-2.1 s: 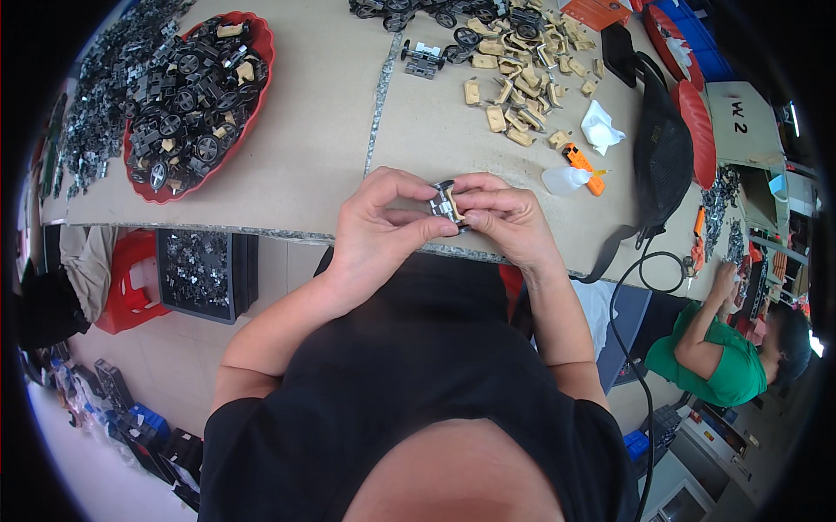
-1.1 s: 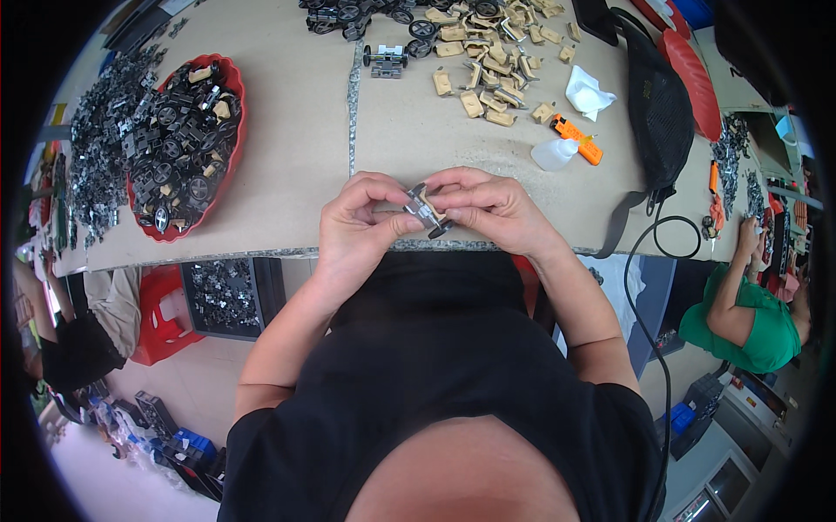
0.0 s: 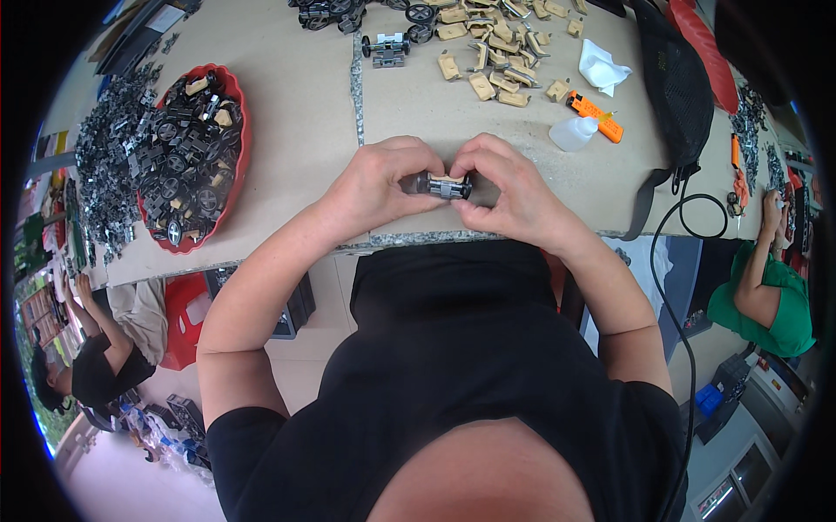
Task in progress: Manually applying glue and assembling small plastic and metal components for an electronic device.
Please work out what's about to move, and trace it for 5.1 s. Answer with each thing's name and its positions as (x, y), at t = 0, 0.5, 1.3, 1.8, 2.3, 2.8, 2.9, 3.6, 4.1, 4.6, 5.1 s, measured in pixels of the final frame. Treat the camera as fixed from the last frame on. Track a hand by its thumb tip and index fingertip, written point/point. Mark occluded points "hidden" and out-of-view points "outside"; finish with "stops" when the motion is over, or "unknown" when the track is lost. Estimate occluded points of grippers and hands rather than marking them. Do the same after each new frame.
black wheeled assembly with tan plastic cover: (445, 185) (448, 187) (449, 160) (449, 161) (450, 169) (450, 177) (450, 176) (450, 173) (451, 170) (449, 162) (449, 172)
left hand: (437, 203)/(435, 176) (439, 204)/(438, 177) (448, 178)/(440, 155) (445, 178)/(441, 155) (443, 186)/(441, 159) (443, 184)/(437, 166) (442, 184)/(438, 164) (439, 185)/(442, 161) (445, 182)/(444, 157) (451, 183)/(444, 153) (443, 178)/(438, 164)
right hand: (461, 206)/(463, 178) (462, 206)/(461, 180) (461, 178)/(457, 152) (461, 178)/(460, 154) (462, 185)/(459, 158) (463, 193)/(458, 164) (460, 192)/(457, 163) (459, 190)/(460, 163) (461, 181)/(462, 161) (461, 182)/(457, 151) (456, 187)/(456, 160)

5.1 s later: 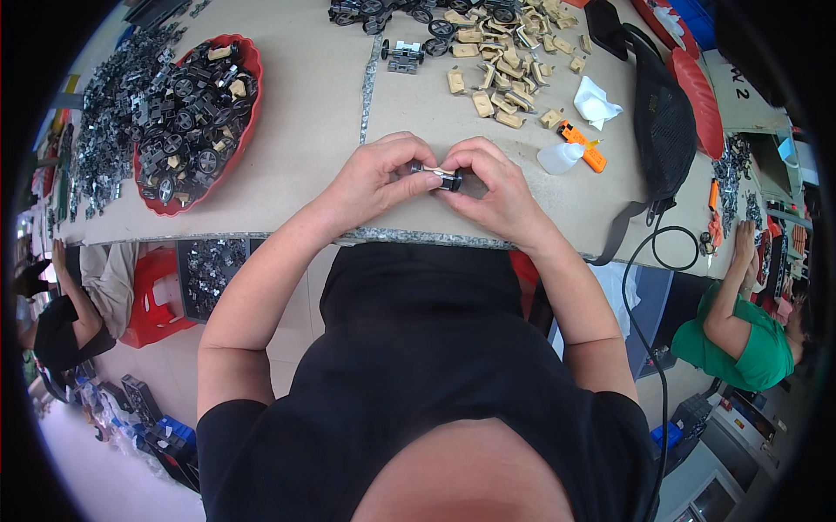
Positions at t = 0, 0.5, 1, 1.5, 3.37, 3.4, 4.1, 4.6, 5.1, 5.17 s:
black wheeled assembly with tan plastic cover: (440, 177) (438, 181) (439, 185) (441, 181) (428, 173) (433, 174) (434, 160) (434, 147) (438, 142) (440, 142)
left hand: (434, 182)/(431, 168) (434, 188)/(430, 171) (433, 199)/(434, 171) (434, 199)/(434, 170) (430, 193)/(428, 153) (431, 194)/(429, 153) (429, 171)/(425, 132) (425, 171)/(417, 124) (430, 170)/(419, 122) (433, 173)/(420, 121)
right hand: (444, 192)/(448, 166) (445, 199)/(448, 172) (449, 197)/(450, 171) (449, 196)/(450, 171) (449, 182)/(442, 168) (450, 182)/(442, 169) (454, 171)/(446, 155) (449, 172)/(446, 147) (460, 161)/(448, 152) (459, 164)/(449, 152)

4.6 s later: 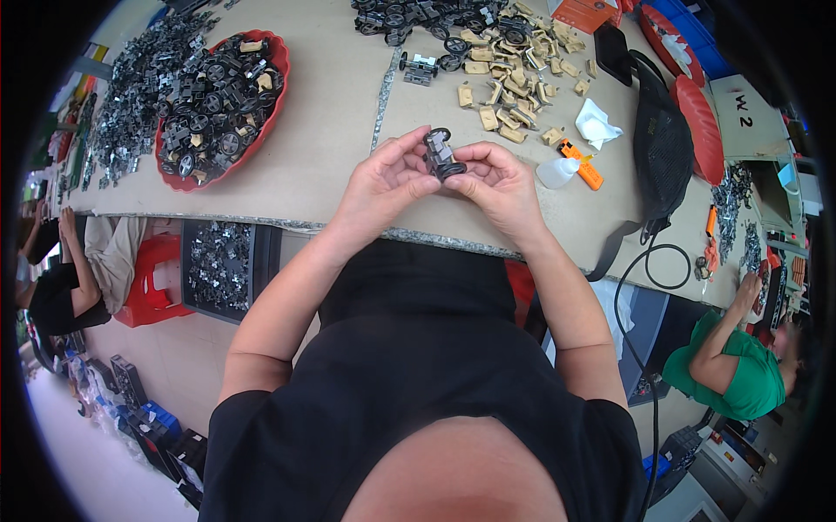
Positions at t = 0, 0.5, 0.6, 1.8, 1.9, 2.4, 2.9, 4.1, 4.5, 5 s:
black wheeled assembly with tan plastic cover: (441, 154) (445, 150) (447, 150) (438, 166) (434, 163) (441, 175) (439, 179) (441, 196) (438, 199) (445, 169)
left hand: (431, 175)/(428, 132) (436, 176)/(429, 129) (438, 179)/(431, 129) (430, 180)/(432, 148) (433, 186)/(429, 144) (431, 182)/(427, 170) (429, 185)/(426, 178) (422, 206)/(428, 184) (423, 210)/(427, 187) (421, 191)/(437, 175)
right hand: (453, 179)/(452, 155) (464, 169)/(454, 161) (463, 171)/(455, 160) (446, 197)/(447, 185) (449, 196)/(444, 182) (457, 183)/(442, 174) (456, 185)/(441, 181) (445, 210)/(449, 186) (446, 217)/(445, 187) (458, 179)/(449, 153)

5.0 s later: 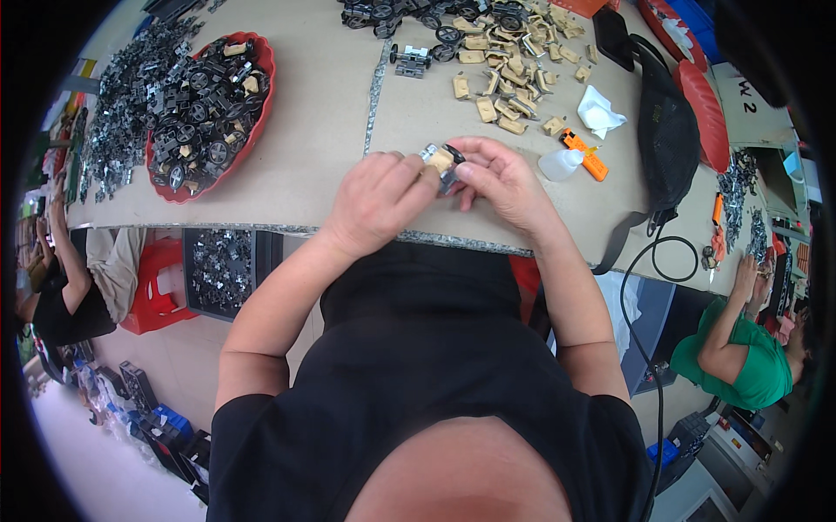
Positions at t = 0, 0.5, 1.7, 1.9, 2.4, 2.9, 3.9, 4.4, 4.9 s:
black wheeled assembly with tan plastic cover: (441, 164) (467, 167) (448, 158) (444, 165) (454, 154) (447, 152) (452, 145) (438, 142) (456, 138)
left hand: (418, 189)/(434, 172) (455, 187)/(455, 146) (435, 147)/(446, 146) (430, 151)/(443, 152) (431, 140)/(445, 134) (448, 170)/(446, 126) (446, 160)/(445, 117) (428, 146)/(444, 116) (301, 141)/(281, 123)
right hand: (456, 175)/(445, 148) (473, 174)/(461, 139) (473, 159)/(455, 124) (465, 173)/(447, 132) (467, 166)/(465, 142) (467, 149)/(456, 154) (450, 176)/(462, 148) (450, 175)/(450, 146) (468, 162)/(475, 148)

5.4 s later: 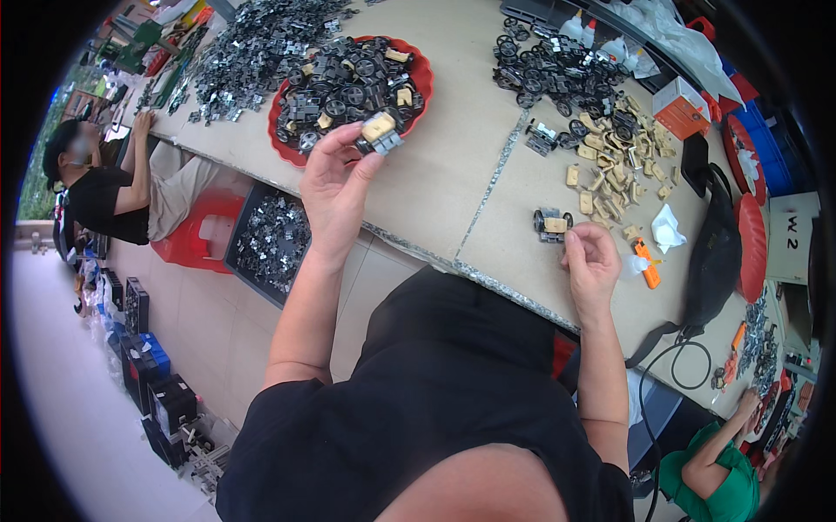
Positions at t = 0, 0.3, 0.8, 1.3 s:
black wheeled assembly with tan plastic cover: (378, 133) (514, 210) (541, 238) (339, 130)
left hand: (379, 159)/(360, 126) (495, 222)/(495, 183) (524, 246)/(534, 217) (355, 137)/(344, 125)
right hand: (566, 237)/(571, 232) (545, 249)/(563, 213) (538, 259)/(549, 226) (566, 230)/(588, 211)

